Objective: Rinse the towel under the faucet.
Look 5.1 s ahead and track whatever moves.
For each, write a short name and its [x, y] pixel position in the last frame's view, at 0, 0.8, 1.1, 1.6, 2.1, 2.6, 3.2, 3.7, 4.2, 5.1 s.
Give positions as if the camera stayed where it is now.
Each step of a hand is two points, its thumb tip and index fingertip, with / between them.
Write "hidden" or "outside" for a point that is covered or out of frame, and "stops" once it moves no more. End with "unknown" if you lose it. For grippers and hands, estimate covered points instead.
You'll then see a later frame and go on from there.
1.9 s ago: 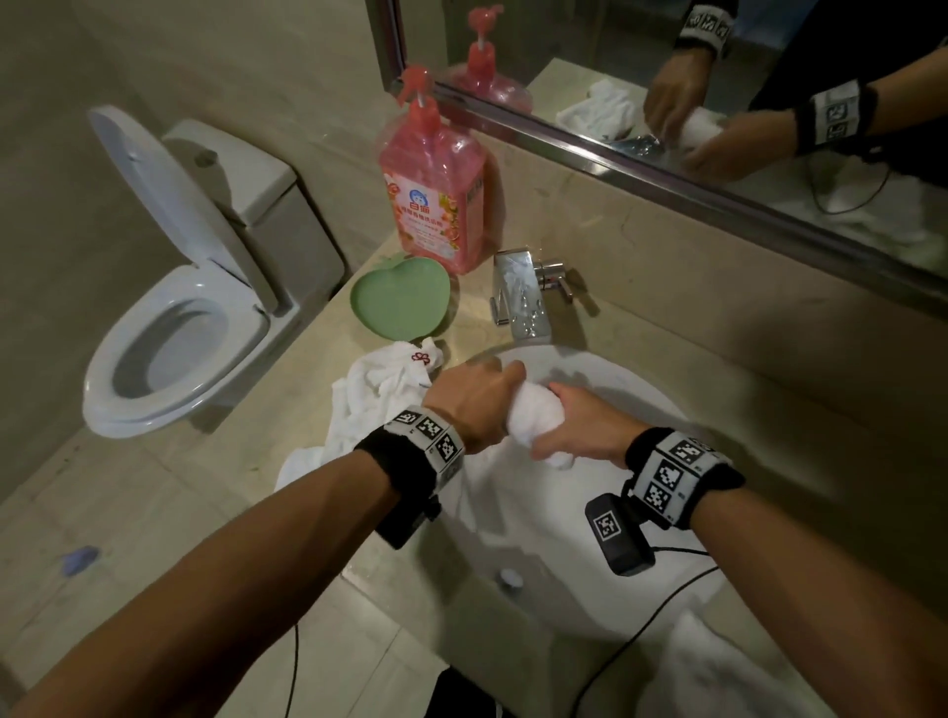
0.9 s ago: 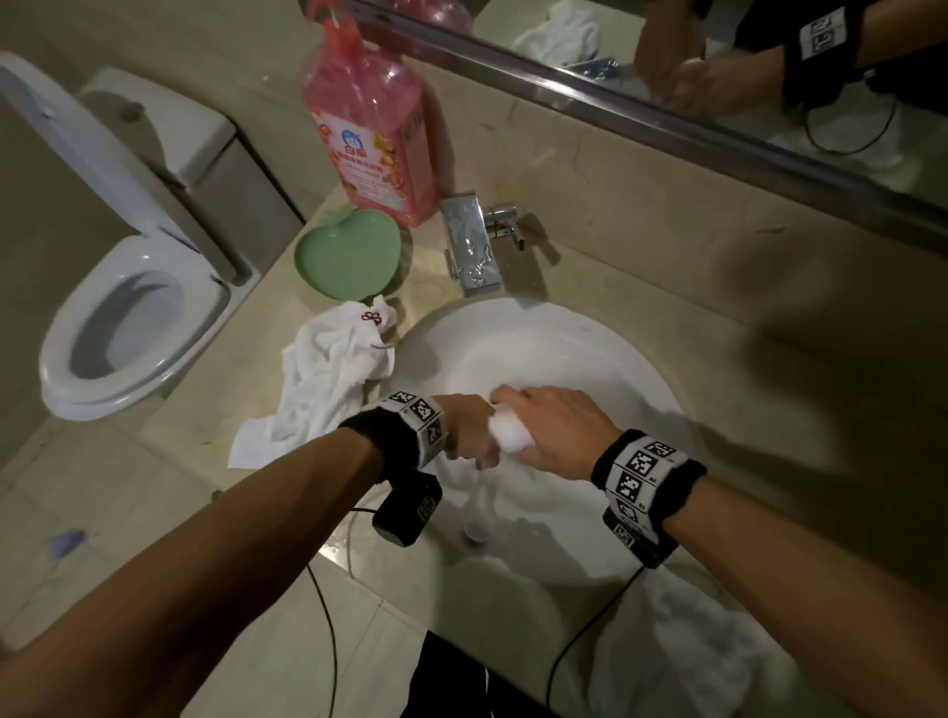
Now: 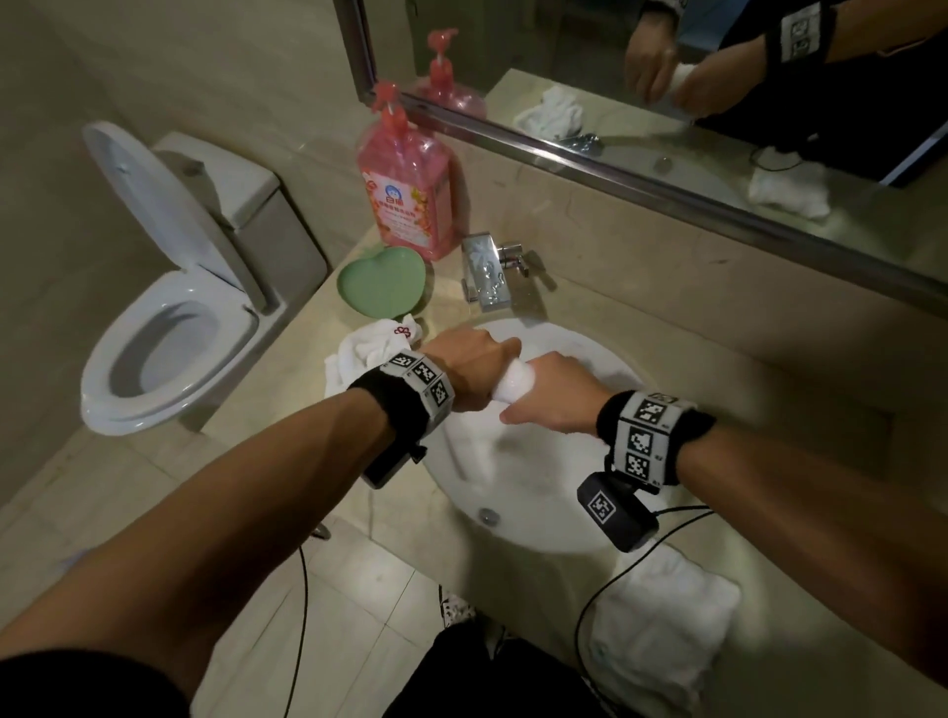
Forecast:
white towel with dark trim: [514, 382] [529, 393] [557, 375] [530, 390] [538, 413] [535, 396] [528, 412] [528, 358] [522, 362] [481, 432]
left hand: [485, 385]/[500, 359] [504, 414]/[517, 363] [514, 368]/[534, 326] [496, 379]/[519, 358] [516, 423]/[524, 418] [519, 412]/[525, 371] [513, 427]/[516, 421] [519, 369]/[515, 325] [511, 365]/[506, 322] [477, 413]/[480, 387]
right hand: [501, 416]/[517, 402] [510, 420]/[514, 398] [510, 385]/[511, 374] [503, 431]/[517, 414] [532, 429]/[550, 424] [522, 424]/[535, 414] [530, 418]/[537, 410] [509, 396]/[538, 378] [508, 371]/[514, 332] [508, 415]/[538, 380]

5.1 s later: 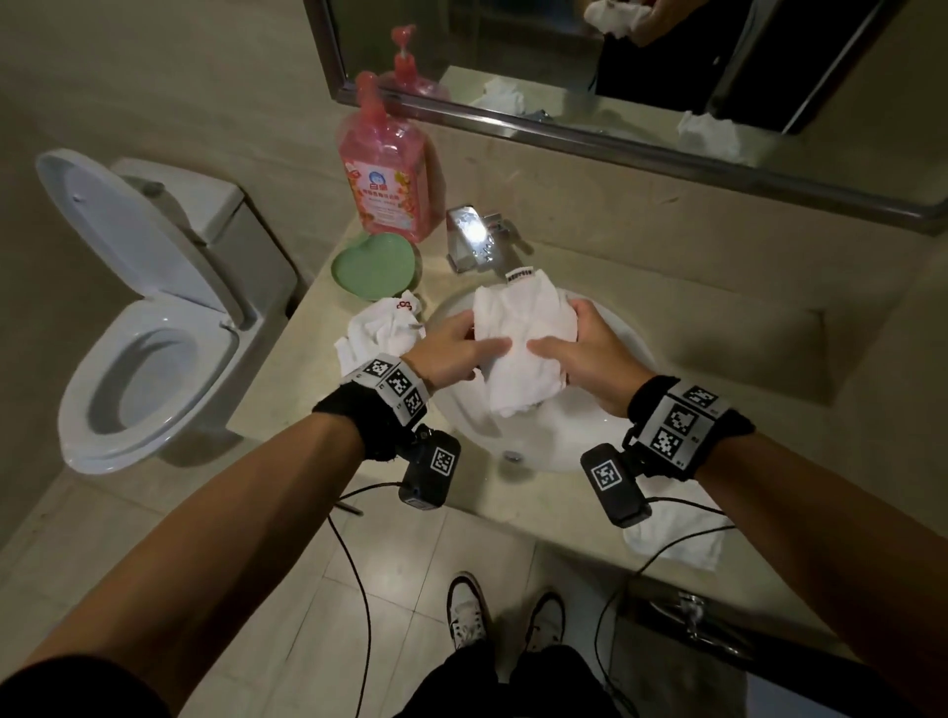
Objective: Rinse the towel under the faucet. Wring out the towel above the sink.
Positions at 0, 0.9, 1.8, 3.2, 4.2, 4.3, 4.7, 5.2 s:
white towel with dark trim: [523, 340] [652, 457] [668, 480] stops
white towel with red logo: [379, 332] [379, 332] [379, 332] [356, 281] [361, 294] [359, 288] [369, 283] [437, 259]
left hand: [506, 340]/[502, 322] [610, 414]/[607, 405] [460, 393]/[447, 377] [356, 267]/[378, 283] [372, 287]/[371, 298] [367, 277]/[376, 290] [380, 278]/[382, 292] [351, 199]/[375, 219]
right hand: [531, 339]/[549, 308] [684, 477]/[679, 435] [530, 406]/[525, 404] [355, 271]/[365, 246] [371, 270]/[380, 261] [371, 261]/[377, 246] [418, 260]/[422, 271] [477, 225]/[478, 221]

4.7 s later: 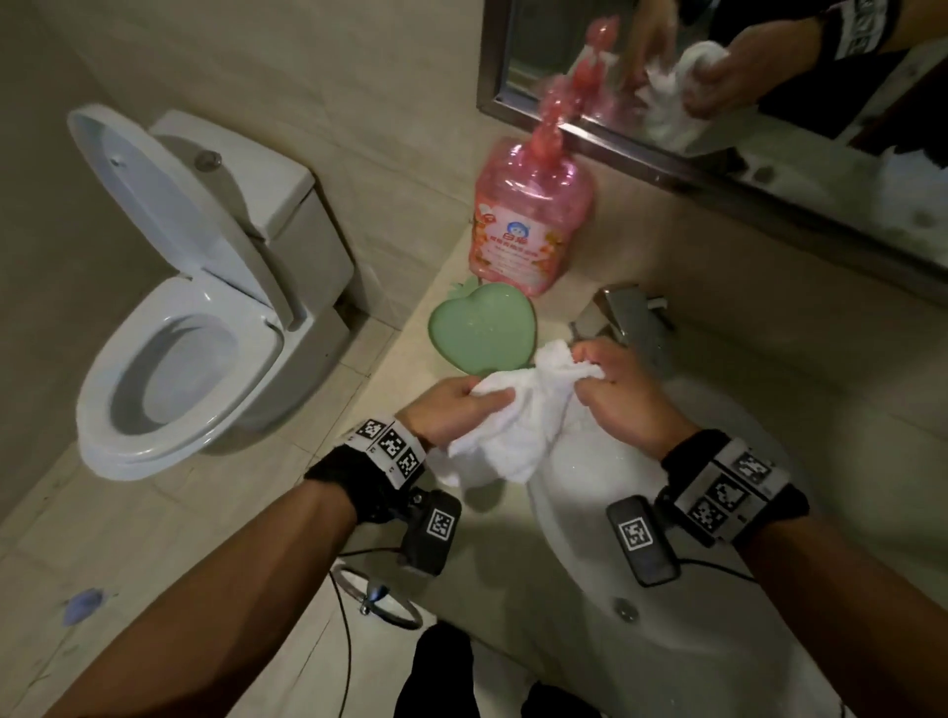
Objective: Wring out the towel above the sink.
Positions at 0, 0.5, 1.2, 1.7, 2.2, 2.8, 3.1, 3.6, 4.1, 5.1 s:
white towel with red logo: [515, 417] [684, 483] [765, 620] [731, 662] [750, 613] [811, 692] [729, 681] [785, 605] [774, 648] [778, 606]
left hand: [516, 389]/[510, 402] [567, 370]/[605, 413] [888, 383]/[917, 448] outside/[869, 502] [731, 559]/[605, 568] outside [648, 631]/[606, 500] [912, 466]/[813, 465] [910, 667]/[777, 558] outside/[826, 509]
right hand: [578, 382]/[577, 392] [749, 428]/[748, 417] [930, 387]/[780, 430] outside/[821, 406] [884, 493]/[858, 481] outside/[884, 536] outside/[836, 618] [930, 528]/[798, 511] outside/[838, 481] outside/[803, 476]

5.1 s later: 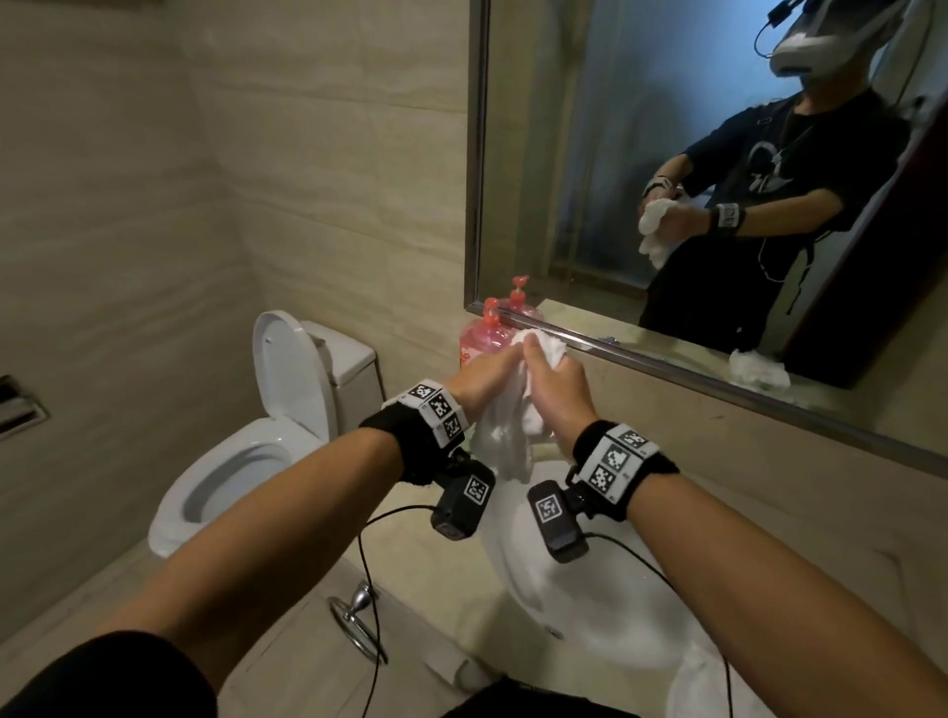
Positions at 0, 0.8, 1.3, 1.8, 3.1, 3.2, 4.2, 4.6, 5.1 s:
white towel with red logo: [515, 403] [523, 389] [523, 394] [512, 437] [510, 426] [509, 434] [520, 397] [513, 408] [508, 408]
left hand: [530, 340]/[535, 378] [506, 349]/[502, 370] [529, 349]/[536, 380] [479, 431]/[476, 397] [516, 331]/[525, 347] [527, 338]/[534, 367] [526, 328]/[539, 353] [513, 408]/[501, 389] [490, 356]/[485, 373]
right hand: [532, 333]/[516, 357] [553, 369]/[558, 378] [524, 354]/[518, 373] [526, 470]/[535, 423] [523, 329]/[509, 342] [538, 328]/[517, 359] [536, 322]/[520, 348] [518, 342]/[518, 357] [554, 372]/[551, 385]

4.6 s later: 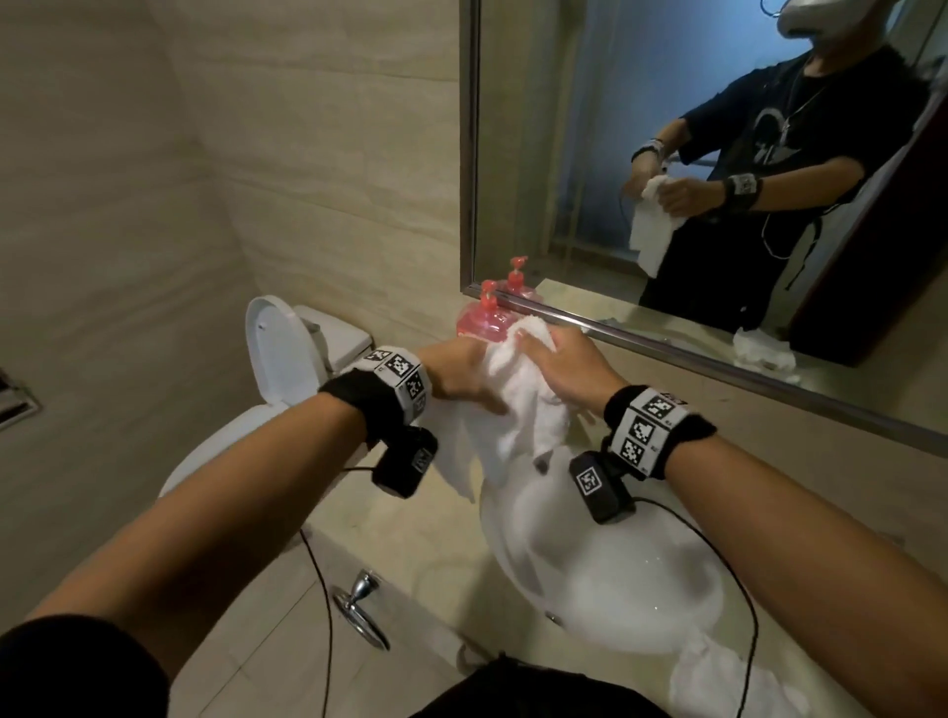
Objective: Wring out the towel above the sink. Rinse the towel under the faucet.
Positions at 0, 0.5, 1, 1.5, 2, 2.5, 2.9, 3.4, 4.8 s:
white towel with red logo: [511, 400] [506, 399] [508, 378] [507, 433] [503, 391] [479, 373] [518, 420] [567, 452] [539, 451]
left hand: [511, 399]/[499, 379] [486, 346]/[481, 363] [516, 329]/[528, 351] [461, 431]/[469, 413] [485, 356]/[486, 374] [474, 354]/[488, 366] [516, 394]/[519, 424] [554, 436]/[553, 444] [523, 433]/[524, 448]
right hand: [516, 330]/[516, 346] [553, 361]/[551, 374] [520, 331]/[509, 358] [535, 454]/[537, 429] [530, 381]/[535, 390] [480, 353]/[481, 366] [524, 405]/[525, 415] [580, 436]/[578, 431] [539, 452]/[535, 442]

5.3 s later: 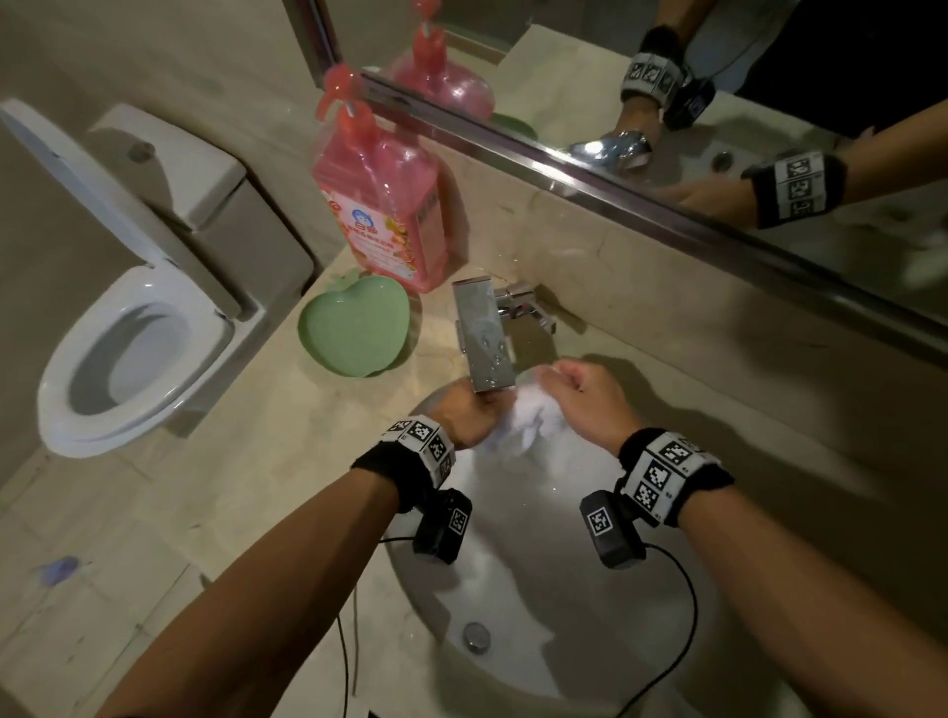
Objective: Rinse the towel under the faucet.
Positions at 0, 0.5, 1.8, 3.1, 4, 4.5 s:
white towel with red logo: [529, 415] [507, 438] [525, 428] [516, 429] [531, 417] [481, 419]
left hand: [512, 391]/[512, 391] [485, 392]/[489, 400] [519, 389]/[520, 386] [494, 391]/[503, 386] [543, 382]/[545, 383] [475, 384]/[470, 379]
right hand: [538, 371]/[560, 401] [497, 399]/[508, 412] [515, 411]/[522, 385] [494, 414]/[500, 385] [545, 390]/[537, 399] [467, 398]/[462, 376]

